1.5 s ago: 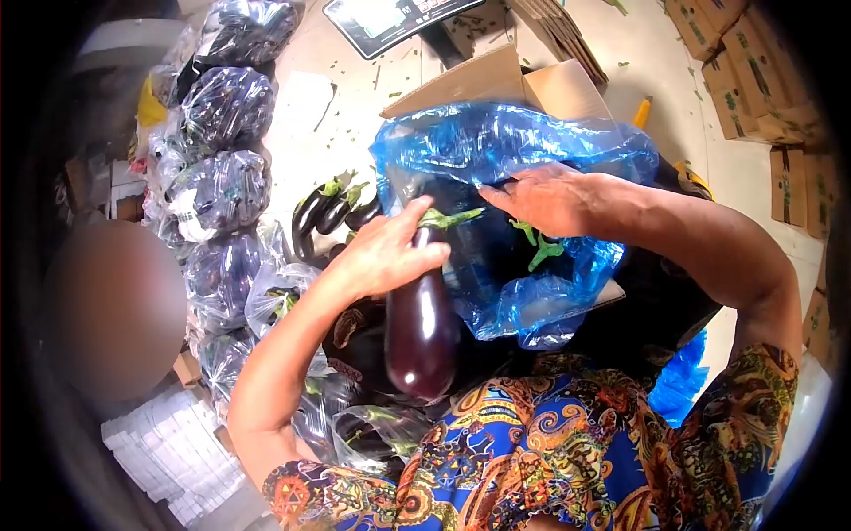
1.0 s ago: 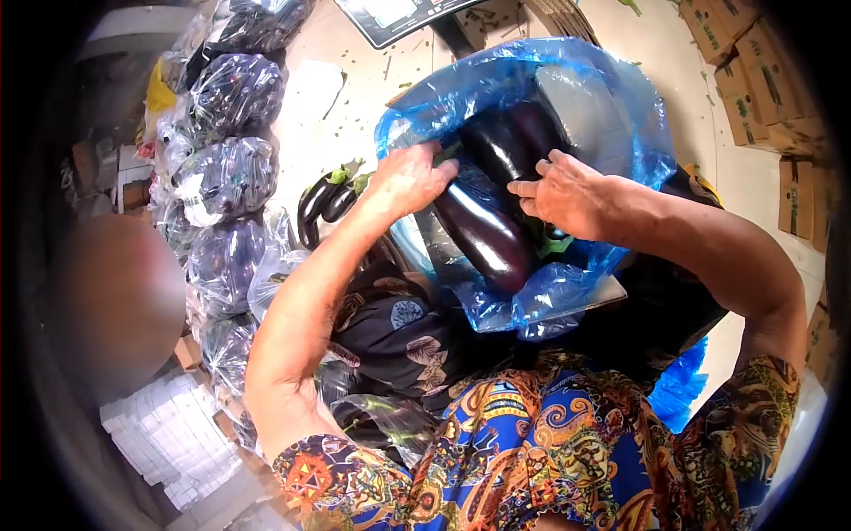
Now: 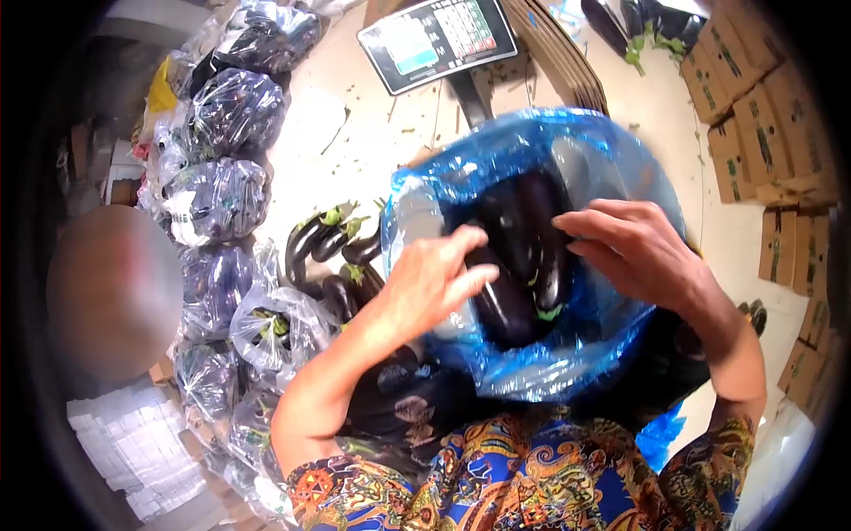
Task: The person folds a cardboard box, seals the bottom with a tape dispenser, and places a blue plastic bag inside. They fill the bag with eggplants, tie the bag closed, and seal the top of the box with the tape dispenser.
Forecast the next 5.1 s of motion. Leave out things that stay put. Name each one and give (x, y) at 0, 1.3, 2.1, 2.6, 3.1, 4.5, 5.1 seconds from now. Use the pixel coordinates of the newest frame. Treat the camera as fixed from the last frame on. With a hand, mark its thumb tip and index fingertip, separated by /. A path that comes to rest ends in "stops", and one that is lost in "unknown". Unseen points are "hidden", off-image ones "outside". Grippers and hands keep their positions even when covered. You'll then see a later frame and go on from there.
blue plastic bag: (532, 252) (513, 257) (487, 267) (522, 240) (547, 203) (507, 213) (514, 244)
left hand: (491, 274)/(479, 241) (428, 173)/(422, 181) (418, 311)/(399, 229) (407, 289)/(401, 287) (525, 257)/(525, 251) (567, 284)/(575, 246) (495, 176)/(495, 156)
right hand: (582, 249)/(569, 226) (596, 160)/(596, 121) (594, 336)/(588, 260) (553, 341)/(581, 277) (510, 261)/(507, 253) (492, 235)/(494, 237) (526, 265)/(516, 257)

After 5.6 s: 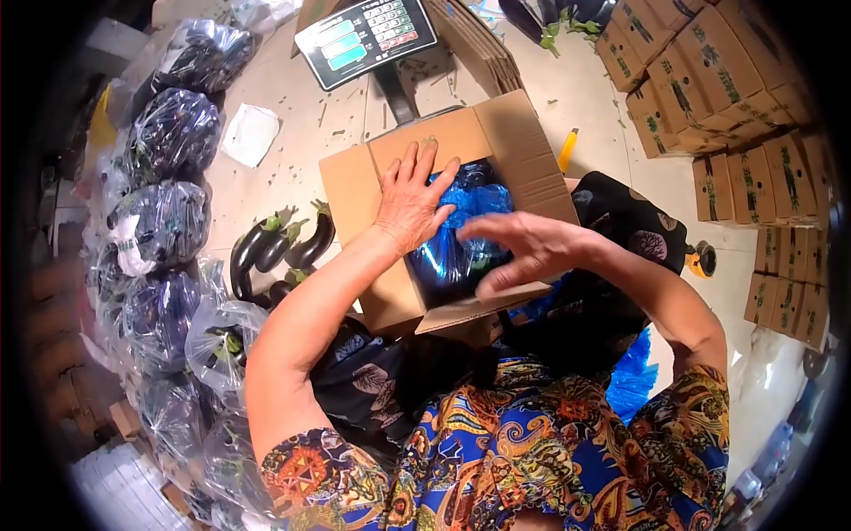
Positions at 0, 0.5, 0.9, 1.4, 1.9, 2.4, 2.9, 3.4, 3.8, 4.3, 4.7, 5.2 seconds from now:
blue plastic bag: (459, 228) (461, 206) (474, 202) (474, 202) (474, 202) hidden hidden hidden hidden hidden hidden hidden
cardboard box with green print: (449, 219) (446, 217) (449, 213) (421, 219) (438, 201) (444, 194) (443, 197) (454, 194) (450, 189) (437, 200) (440, 199) (447, 194)
yellow tape dispenser: (624, 201) (624, 201) (624, 201) (624, 201) (624, 201) (624, 201) (624, 201) (624, 201) (612, 225) (584, 171) (521, 91) (386, 155)
left hand: (448, 206)/(456, 160) (450, 208)/(457, 162) (457, 216)/(457, 169) (412, 189)/(392, 152) (377, 144)/(363, 133) (434, 162)/(419, 121) (431, 162)/(422, 121) (432, 131)/(427, 103) (427, 125)/(418, 104) (426, 127)/(409, 109) (429, 130)/(414, 109) (395, 123)/(383, 107)
right hand: (487, 293)/(466, 239) (483, 263)/(474, 220) (541, 174)/(547, 169) (458, 237)/(466, 190) (444, 196)/(476, 134) (450, 158)/(466, 123) (458, 153)/(452, 106) (573, 205)/(582, 183) (623, 238)/(624, 226) (586, 188)/(586, 176) (559, 122)/(540, 103) (434, 192)/(430, 145)

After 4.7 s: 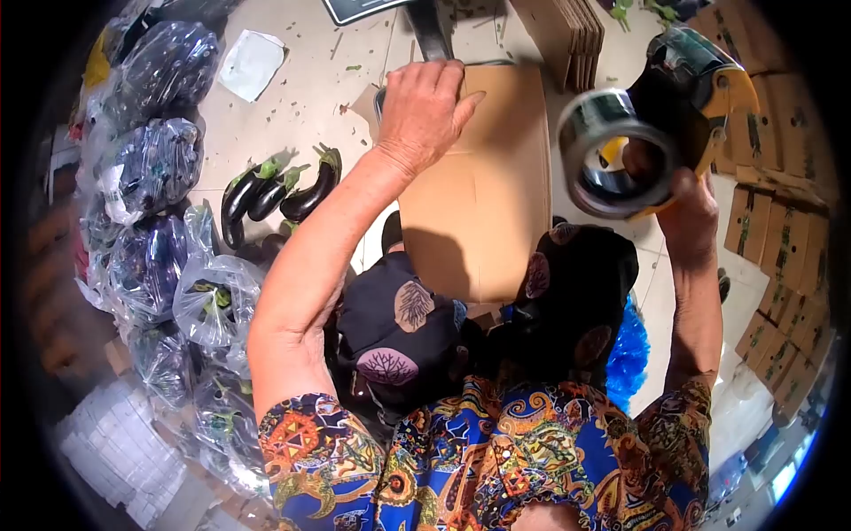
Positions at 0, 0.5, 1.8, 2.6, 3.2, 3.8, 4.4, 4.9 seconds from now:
cardboard box with green print: (475, 183) (484, 177) (484, 177) (484, 177) (479, 175) (472, 180) (486, 187) (441, 176)
yellow tape dispenser: (654, 126) (452, 165) (473, 182) (460, 180) (468, 174) (591, 181) (526, 170) (354, 153)
left hand: (477, 98)/(461, 66) (436, 86)/(421, 60) (360, 171)/(365, 189) (384, 111)/(380, 99) (475, 97)/(469, 62) (417, 93)/(394, 62) (420, 148)/(445, 156) (376, 149)/(362, 118)
right hand: (674, 175)/(649, 126) (480, 207)/(489, 142) (524, 204)/(508, 154) (519, 204)/(496, 151) (520, 192)/(508, 152) (601, 206)/(603, 163) (567, 200)/(569, 151) (412, 171)/(406, 134)

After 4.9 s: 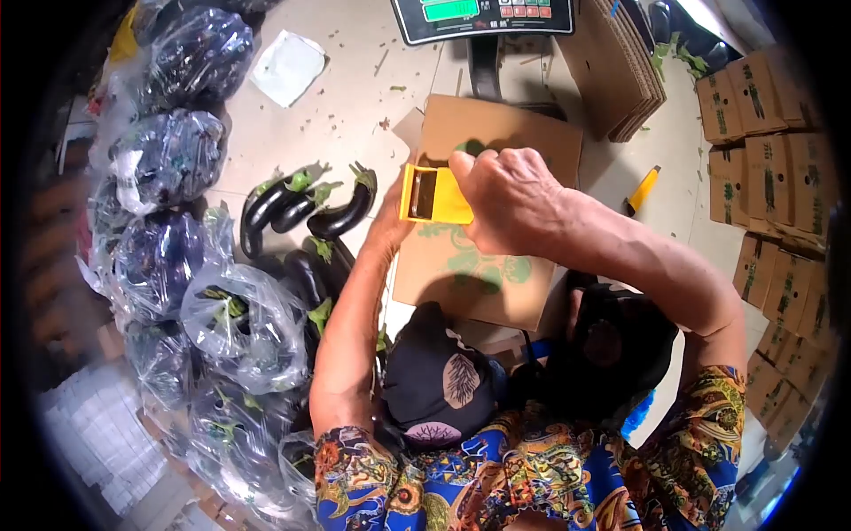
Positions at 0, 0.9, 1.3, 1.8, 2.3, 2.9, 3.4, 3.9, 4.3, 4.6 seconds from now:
cardboard box with green print: (485, 215) (482, 216) (522, 228) (474, 214) (457, 209) (455, 207) (479, 209) (560, 233) (506, 237) (500, 224)
yellow tape dispenser: (437, 195) (581, 234) (620, 245) (444, 198) (586, 222) (602, 240) (592, 218) (669, 171) (580, 181) (611, 159)
left hand: (434, 184)/(416, 148) (415, 165)/(437, 173) (444, 171)/(478, 182) (426, 144)/(422, 139) (404, 145)/(399, 153) (406, 143)/(401, 157) (446, 151)/(426, 121) (586, 256)/(608, 215) (421, 244)/(433, 246) (402, 224)/(415, 227)
right hand: (479, 216)/(478, 178) (589, 248)/(597, 221) (631, 263)/(643, 227) (498, 211)/(495, 177) (601, 244)/(617, 210) (613, 262)/(626, 238) (596, 239)/(602, 213) (673, 169)/(662, 143) (578, 178)/(581, 164) (614, 146)/(595, 142)

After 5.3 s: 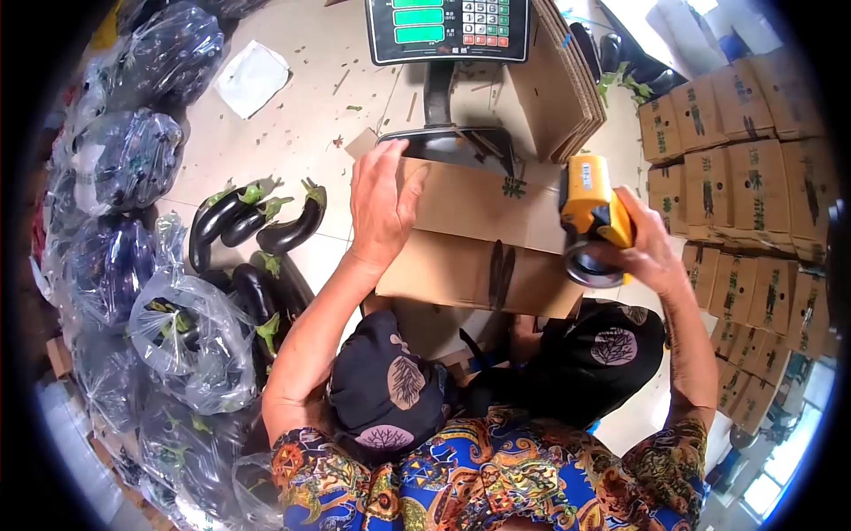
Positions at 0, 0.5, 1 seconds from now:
cardboard box with green print: (479, 236) (454, 241) (454, 241)
yellow tape dispenser: (593, 219) (525, 218) (490, 243)
left hand: (429, 170)/(404, 140) (450, 203)/(473, 206) (308, 199)/(311, 206)
right hand: (590, 251)/(602, 205) (517, 271)/(540, 206) (508, 276)/(529, 231)

